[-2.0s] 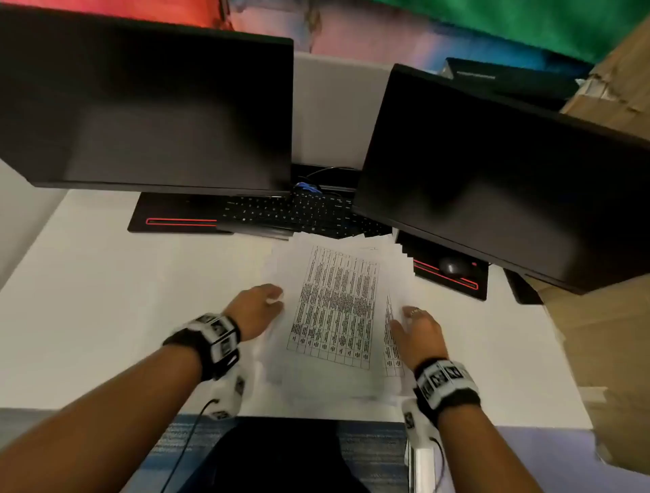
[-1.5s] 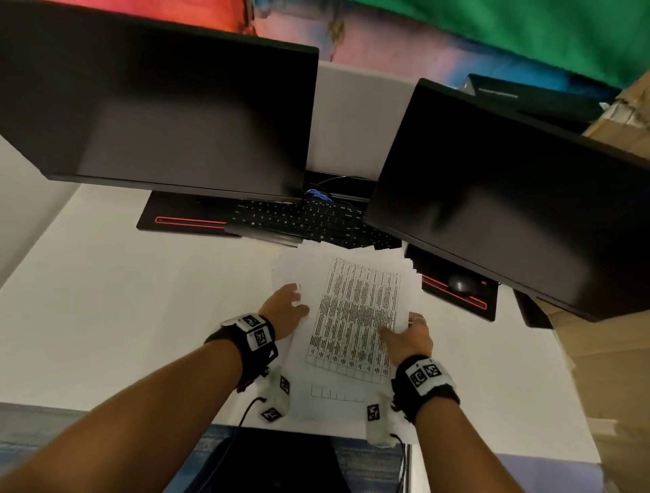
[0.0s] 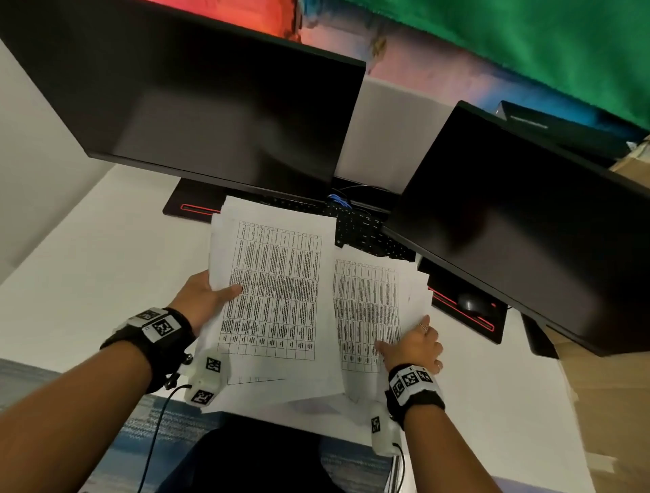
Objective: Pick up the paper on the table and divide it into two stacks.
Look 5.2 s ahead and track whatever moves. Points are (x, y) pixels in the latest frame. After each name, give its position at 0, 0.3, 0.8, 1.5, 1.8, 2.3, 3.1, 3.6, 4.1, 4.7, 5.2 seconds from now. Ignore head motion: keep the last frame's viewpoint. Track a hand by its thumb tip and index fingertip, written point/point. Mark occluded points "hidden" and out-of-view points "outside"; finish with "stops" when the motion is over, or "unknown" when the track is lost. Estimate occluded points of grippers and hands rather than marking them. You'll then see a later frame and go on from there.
stack of printed white paper: (274, 300) (269, 298) (259, 303) (294, 311) (260, 299) (264, 289) (293, 304) (294, 287) (305, 247) (301, 265) (272, 267)
second stack of printed white paper: (376, 317) (372, 317) (376, 290) (394, 312) (368, 328) (368, 318) (334, 288) (323, 309) (307, 344) stops
left hand: (243, 286)/(241, 279) (239, 283)/(237, 276) (235, 287)/(232, 283) (264, 302)/(261, 291) (227, 291)/(227, 273) (227, 283)/(229, 266) (234, 258)/(249, 287) (245, 281)/(238, 266) (257, 249)/(252, 221) (266, 275)/(257, 255) (230, 262)/(231, 268)
right hand: (376, 344)/(431, 321) (369, 342)/(419, 344) (404, 317)/(413, 306) (349, 313)/(366, 309) (366, 342)/(412, 327) (383, 323)/(397, 321) (348, 297)/(366, 283) (325, 304)/(354, 289) (345, 259)/(366, 234) (327, 283)/(344, 273) (349, 339)/(412, 326)

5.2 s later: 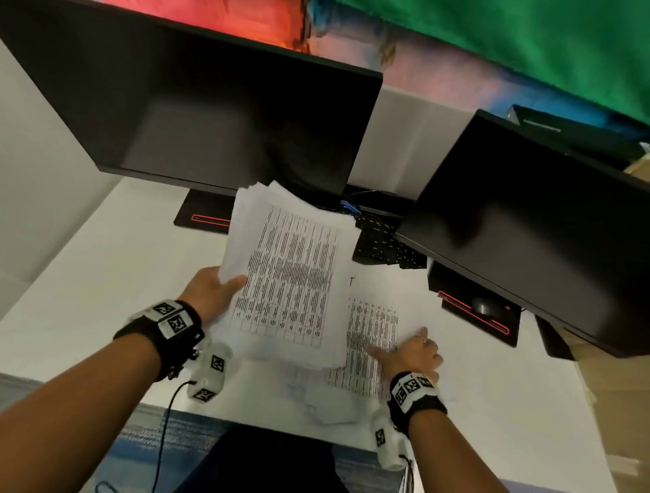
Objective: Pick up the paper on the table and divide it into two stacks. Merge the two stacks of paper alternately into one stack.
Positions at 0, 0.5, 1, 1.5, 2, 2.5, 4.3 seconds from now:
stack of printed white paper: (287, 278) (283, 305) (279, 307) (268, 313) (282, 342) (278, 339) (313, 249)
second stack of printed white paper: (381, 341) (379, 337) (376, 323) (331, 289) (379, 327) (384, 304) (393, 339)
left hand: (246, 274)/(247, 280) (244, 298)/(236, 306) (239, 303)/(231, 310) (229, 287)/(234, 308) (240, 312)/(234, 308) (239, 306)/(233, 303) (262, 247)/(255, 242)
right hand: (366, 347)/(427, 332) (377, 335)/(417, 324) (396, 310)/(408, 293) (369, 275)/(381, 257) (378, 336)/(422, 323) (414, 298)/(423, 294) (355, 260)/(366, 256)

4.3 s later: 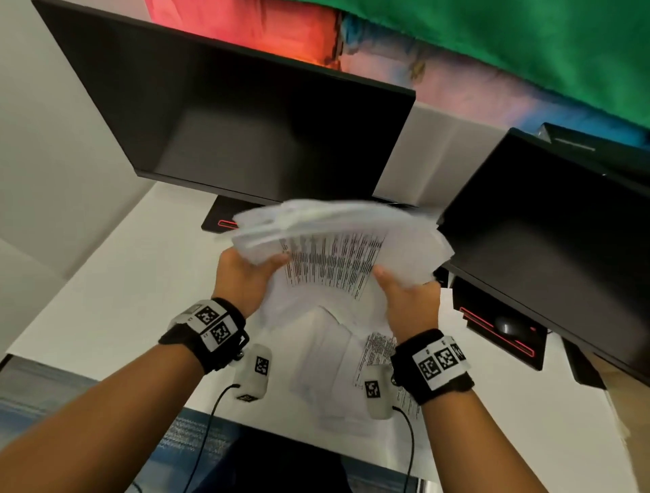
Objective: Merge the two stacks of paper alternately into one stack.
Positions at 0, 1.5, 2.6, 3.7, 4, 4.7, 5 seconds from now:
stack of printed white paper: (338, 259) (304, 324) (309, 339) (295, 341) (295, 341) (297, 336) (297, 336)
second stack of printed white paper: (355, 366) (355, 366) (355, 366) (398, 355) (430, 289) (420, 347) (409, 355)
left hand: (288, 255)/(282, 250) (269, 305)/(259, 309) (269, 284)/(258, 300) (263, 317)/(261, 311) stops
right hand: (379, 272)/(390, 269) (403, 365)/(458, 360) (358, 335)/(379, 320) (405, 353)/(422, 351) (446, 297)/(456, 289) (354, 334)/(373, 326) (424, 364)/(461, 367)

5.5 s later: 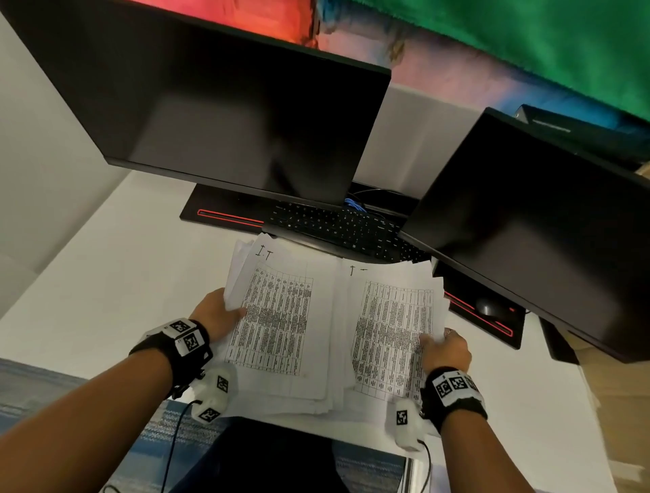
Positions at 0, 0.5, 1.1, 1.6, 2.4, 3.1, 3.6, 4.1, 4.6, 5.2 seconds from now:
stack of printed white paper: (280, 323) (281, 324) (282, 325) (310, 319) (319, 246) (303, 264) (307, 270) (291, 298) (278, 328) (268, 343)
second stack of printed white paper: (392, 335) (393, 333) (431, 245) (344, 350) (344, 350) (344, 350) (344, 350) (344, 350) (386, 331) (332, 264)
left hand: (244, 308)/(239, 303) (245, 308)/(239, 305) (245, 310)/(240, 304) (231, 268)/(235, 290) (248, 244)/(245, 230) (232, 219)/(221, 204) (272, 269)/(264, 240) (255, 277)/(252, 270) (248, 303)/(239, 308) (243, 304)/(237, 313)
right hand: (425, 336)/(433, 342) (402, 342)/(433, 348) (476, 249)/(489, 256) (361, 317)/(380, 305) (350, 262)/(363, 247) (355, 248)/(376, 229) (338, 278)/(371, 254) (388, 349)/(442, 341) (392, 339)/(427, 343) (359, 276)/(372, 264)

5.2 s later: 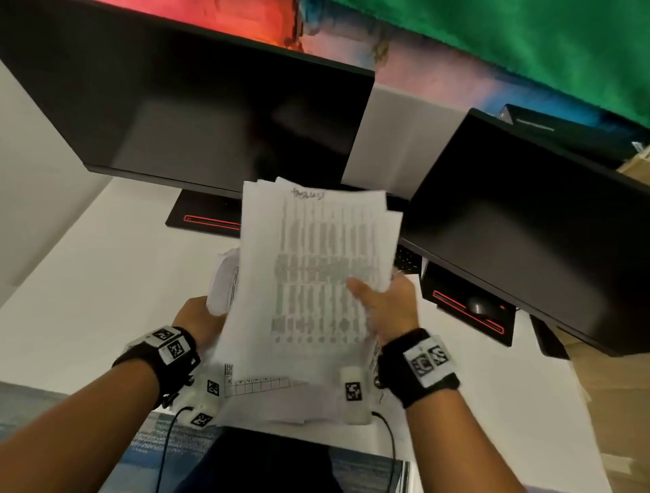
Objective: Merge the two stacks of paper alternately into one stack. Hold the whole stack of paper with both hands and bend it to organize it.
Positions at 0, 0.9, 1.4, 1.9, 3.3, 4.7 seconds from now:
stack of printed white paper: (259, 351) (271, 332) (270, 334) (264, 333) (299, 337) (330, 283)
second stack of printed white paper: (317, 274) (372, 336) (371, 334) (388, 289) hidden hidden
left hand: (233, 311)/(226, 321) (234, 315)/(225, 304) (232, 317)/(223, 307) (227, 316)/(219, 306) (269, 282)/(242, 283) (279, 257)/(278, 236)
right hand: (349, 281)/(361, 268) (388, 333)/(433, 321) (381, 331)/(412, 329) (408, 290)/(427, 283) (340, 319)/(367, 299) (369, 287)/(384, 270)

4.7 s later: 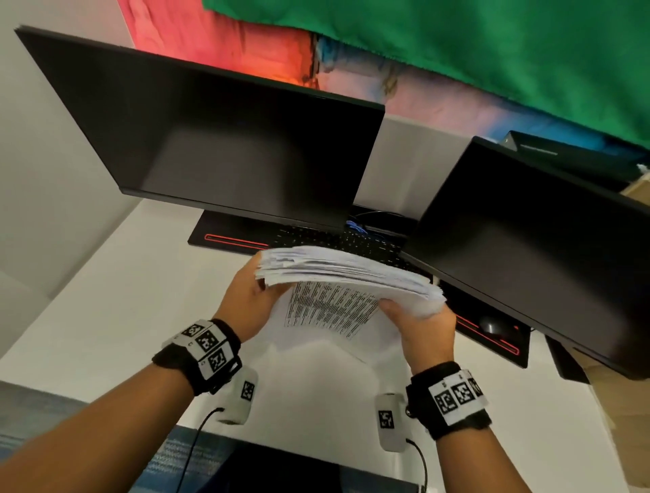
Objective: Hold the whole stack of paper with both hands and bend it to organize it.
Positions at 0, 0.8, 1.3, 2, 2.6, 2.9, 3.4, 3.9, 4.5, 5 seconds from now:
stack of printed white paper: (343, 298) (338, 287) (337, 286) (336, 283) (341, 290) stops
left hand: (296, 272)/(295, 253) (286, 239)/(280, 227) (279, 230)/(285, 228) (279, 228)/(287, 226) (293, 278)/(292, 244) (314, 301)/(297, 261) (291, 252)/(287, 237) (297, 246)/(300, 232) (284, 231)/(294, 239) (293, 232)/(299, 232)
right hand: (381, 302)/(395, 286) (382, 285)/(408, 266) (377, 290)/(400, 271) (373, 291)/(396, 272) (381, 284)/(393, 274) (379, 302)/(408, 285) (411, 283)/(421, 269) (421, 278)/(417, 276) (392, 292)/(433, 270) (379, 298)/(411, 277)

